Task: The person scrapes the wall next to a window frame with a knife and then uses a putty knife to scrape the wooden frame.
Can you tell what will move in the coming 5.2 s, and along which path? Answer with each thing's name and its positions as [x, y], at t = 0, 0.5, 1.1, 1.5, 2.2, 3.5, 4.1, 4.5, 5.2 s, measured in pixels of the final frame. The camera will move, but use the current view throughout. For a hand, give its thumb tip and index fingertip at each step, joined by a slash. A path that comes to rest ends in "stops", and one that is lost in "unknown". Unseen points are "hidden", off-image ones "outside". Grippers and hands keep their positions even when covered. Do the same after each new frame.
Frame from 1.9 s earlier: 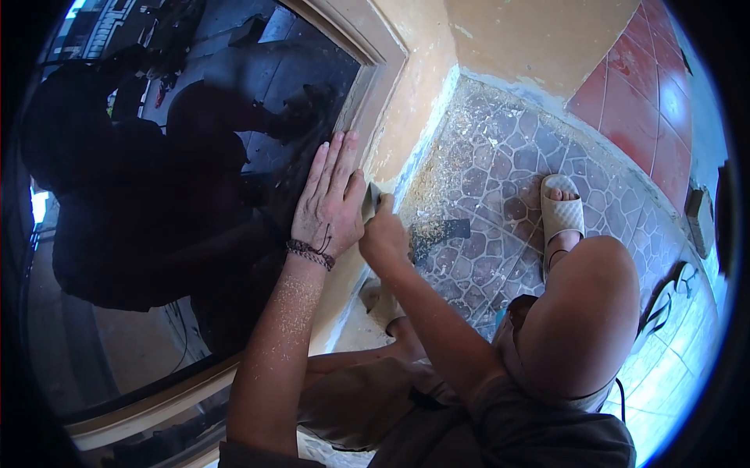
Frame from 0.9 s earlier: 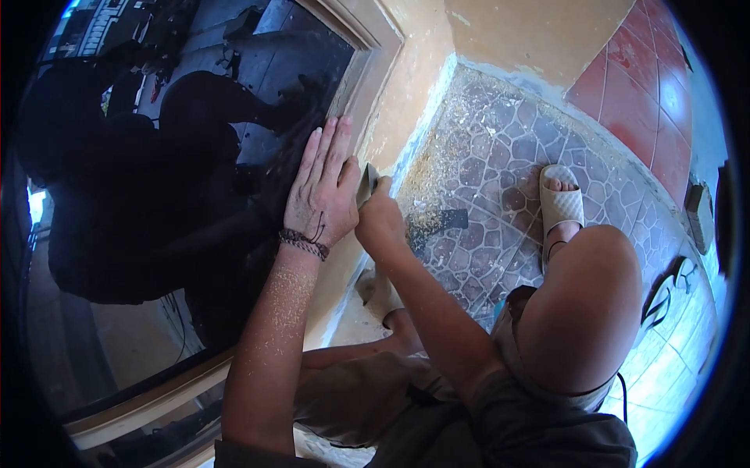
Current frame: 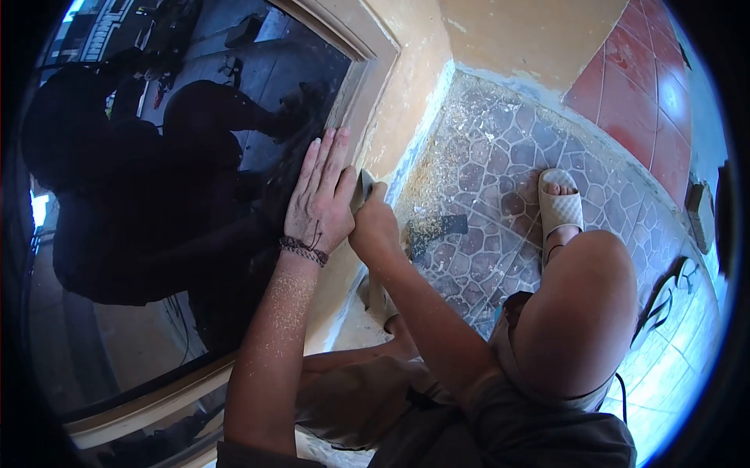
putty knife with wooden handle: [368, 187] [365, 202] [366, 194] [369, 184] [374, 190] [376, 200] [378, 197] [379, 195] [395, 191]
right hand: [359, 212]/[377, 194] [353, 219]/[371, 204] [353, 211]/[374, 194] [358, 206]/[375, 192] [367, 211]/[378, 199] [375, 217]/[386, 203] [376, 215]/[385, 200] [377, 217]/[386, 200] [391, 176]/[396, 177]

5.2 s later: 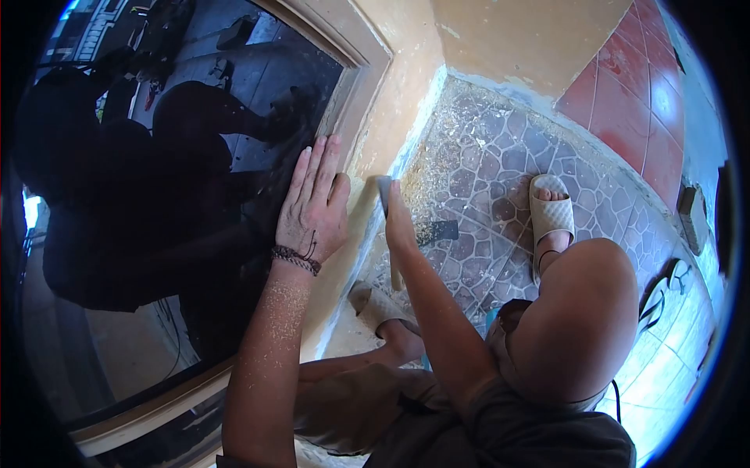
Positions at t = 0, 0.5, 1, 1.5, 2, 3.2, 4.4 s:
putty knife with wooden handle: [386, 199] [390, 231] [403, 220] [400, 213] [399, 219] [388, 190] [384, 215]
right hand: [382, 184]/[387, 184] [384, 218]/[385, 233] [389, 213]/[405, 210] [393, 202]/[398, 212] [390, 214]/[397, 211] [382, 203]/[390, 189] [383, 245]/[386, 214]

